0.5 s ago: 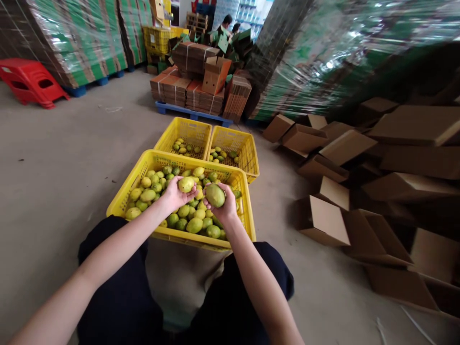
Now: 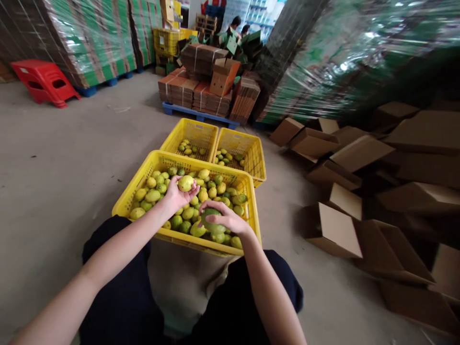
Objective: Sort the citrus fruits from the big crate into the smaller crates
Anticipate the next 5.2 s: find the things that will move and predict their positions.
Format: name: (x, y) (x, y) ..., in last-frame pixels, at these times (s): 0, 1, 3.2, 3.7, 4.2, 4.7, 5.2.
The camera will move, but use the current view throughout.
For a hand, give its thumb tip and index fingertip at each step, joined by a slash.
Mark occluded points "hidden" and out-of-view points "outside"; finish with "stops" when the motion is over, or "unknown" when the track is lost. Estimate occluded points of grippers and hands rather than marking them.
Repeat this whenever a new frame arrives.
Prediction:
small yellow lemon: (185, 183) (202, 185) hidden hidden hidden hidden hidden
dark green citrus fruit: (213, 220) (223, 186) (209, 291) hidden hidden hidden hidden
large yellow-green lemon: (198, 229) (198, 229) (198, 229) (198, 229) (198, 229) (198, 227) (207, 190)
left hand: (183, 178)/(191, 175) (210, 197)/(206, 179) (171, 216)/(174, 208) (164, 216)/(165, 210) (164, 219)/(164, 215) (201, 227)/(201, 219) (203, 190)/(205, 185)
right hand: (204, 219)/(201, 214) (218, 192)/(230, 176) (191, 286)/(193, 276) (244, 192)/(238, 187) (214, 236)/(213, 228) (217, 230)/(213, 220) (225, 225)/(222, 217)

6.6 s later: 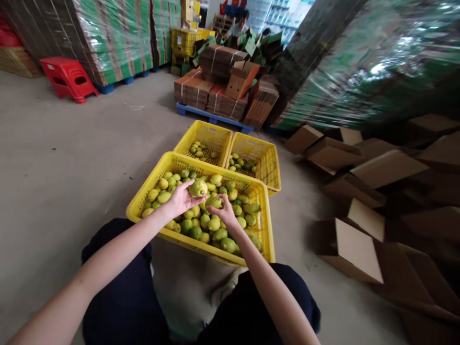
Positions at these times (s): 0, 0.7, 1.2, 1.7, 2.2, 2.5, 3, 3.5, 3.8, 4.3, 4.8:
large yellow-green lemon: (198, 189) (219, 195) (218, 203) (209, 208) (211, 200) (207, 198) (201, 193) (208, 201) (216, 202) (244, 199) (239, 206)
light green lemon: (213, 202) (237, 199) (236, 209) (226, 213) (238, 213) (237, 215) (239, 217) (225, 209) (221, 207) (216, 203) (218, 201)
left hand: (194, 182)/(203, 185) (224, 210)/(220, 186) (221, 215)/(220, 192) (211, 198)/(213, 210) (211, 191)/(214, 196) (202, 186)/(210, 188) (198, 180)/(202, 184) (203, 186)/(212, 191) (209, 190)/(216, 188) (218, 197)/(219, 191) (225, 213)/(222, 195)
right hand: (205, 206)/(214, 199) (228, 207)/(236, 190) (227, 215)/(240, 196) (228, 203)/(231, 209) (236, 204)/(235, 206) (240, 200)/(231, 205) (241, 202)/(235, 204) (230, 198)/(221, 196) (206, 203)/(213, 193) (230, 198)/(239, 188) (228, 206)/(238, 193)

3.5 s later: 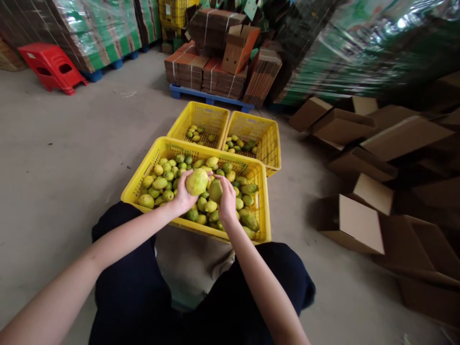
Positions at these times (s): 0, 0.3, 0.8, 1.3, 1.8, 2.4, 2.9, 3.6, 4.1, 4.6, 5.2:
large yellow-green lemon: (197, 182) (205, 183) (232, 177) (227, 184) (231, 175) (221, 189) (238, 179) (238, 182) (231, 186) (224, 180) (219, 181)
light green lemon: (216, 190) (213, 188) (207, 184) (206, 181) (208, 170) (202, 185) (203, 175) (205, 178) (205, 182) (197, 177) (202, 177)
left hand: (192, 168)/(202, 172) (199, 171)/(207, 169) (209, 178)/(211, 173) (214, 193)/(210, 175) (208, 176)/(208, 159) (207, 175)/(210, 176) (200, 165)/(210, 165) (204, 164)/(211, 166) (200, 171)/(210, 174) (194, 172)/(203, 170) (204, 170)/(205, 169)
right hand: (221, 177)/(212, 177) (196, 185)/(204, 175) (218, 177)/(230, 167) (218, 186)/(227, 172) (223, 182)/(235, 170) (223, 174)/(222, 178) (241, 169)/(235, 163) (249, 165)/(242, 168) (234, 175)/(229, 178) (230, 170)/(223, 170) (222, 172)/(221, 170)

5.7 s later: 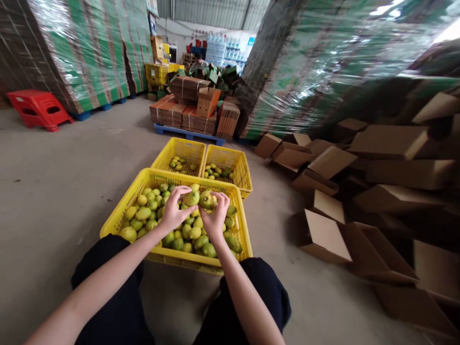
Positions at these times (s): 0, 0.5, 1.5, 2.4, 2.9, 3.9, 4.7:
large yellow-green lemon: (208, 200) (212, 197) (210, 202) (212, 212) (211, 216) (207, 201) (211, 207)
light green lemon: (191, 197) (188, 194) (182, 197) (187, 201) (182, 207) (184, 200) (179, 199)
left hand: (197, 207)/(191, 191) (180, 181)/(194, 184) (180, 183)/(186, 187) (186, 189)/(195, 189) (187, 191)/(190, 198) (184, 189)/(186, 190) (179, 187)/(184, 187)
right hand: (203, 204)/(211, 195) (213, 201)/(218, 194) (215, 193)/(213, 193) (219, 194)/(208, 197) (215, 199)/(207, 205) (210, 194)/(208, 193) (215, 194)/(209, 197)

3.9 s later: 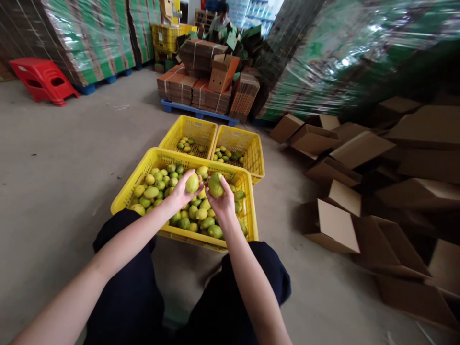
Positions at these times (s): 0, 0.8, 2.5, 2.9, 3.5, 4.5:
large yellow-green lemon: (216, 185) (221, 191) (190, 255) (230, 151) hidden hidden
left hand: (192, 171)/(195, 172) (187, 169)/(192, 169) (172, 215)/(171, 212) (170, 216)/(171, 212) (169, 220)/(170, 215) (195, 205)/(194, 189)
right hand: (220, 177)/(218, 177) (226, 178)/(219, 181) (184, 244)/(188, 237) (237, 157)/(238, 156) (223, 218)/(223, 210) (192, 191)/(187, 191)

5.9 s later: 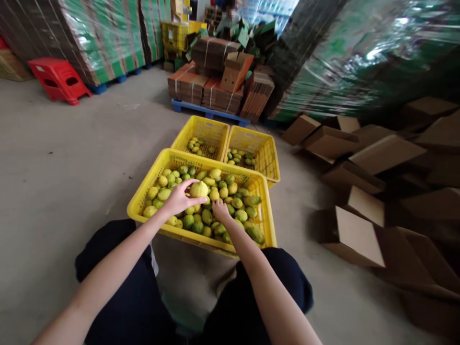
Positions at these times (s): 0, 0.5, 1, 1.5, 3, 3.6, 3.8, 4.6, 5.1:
oval yellow lemon: (199, 191) (193, 178) (216, 188) (218, 191) (211, 188) (205, 192) stops
large greenish-yellow lemon: hidden (224, 193) (231, 196) (240, 193) (237, 202) (234, 203) (234, 203) (230, 199) (230, 199)
left hand: (206, 199)/(201, 183) (193, 170)/(196, 174) (219, 201)/(209, 181) (223, 207)/(214, 183) (208, 179)/(217, 181) (206, 180)/(214, 181) (210, 179)/(215, 188) (205, 185)/(213, 187) (204, 184)/(211, 184)
right hand: (211, 213)/(212, 206) (222, 191)/(216, 191) (222, 203)/(230, 189) (230, 199)/(244, 183) (244, 183)/(232, 191) (242, 183)/(229, 188) (239, 183)/(231, 188) (233, 189)/(231, 190) (228, 188)/(227, 190)

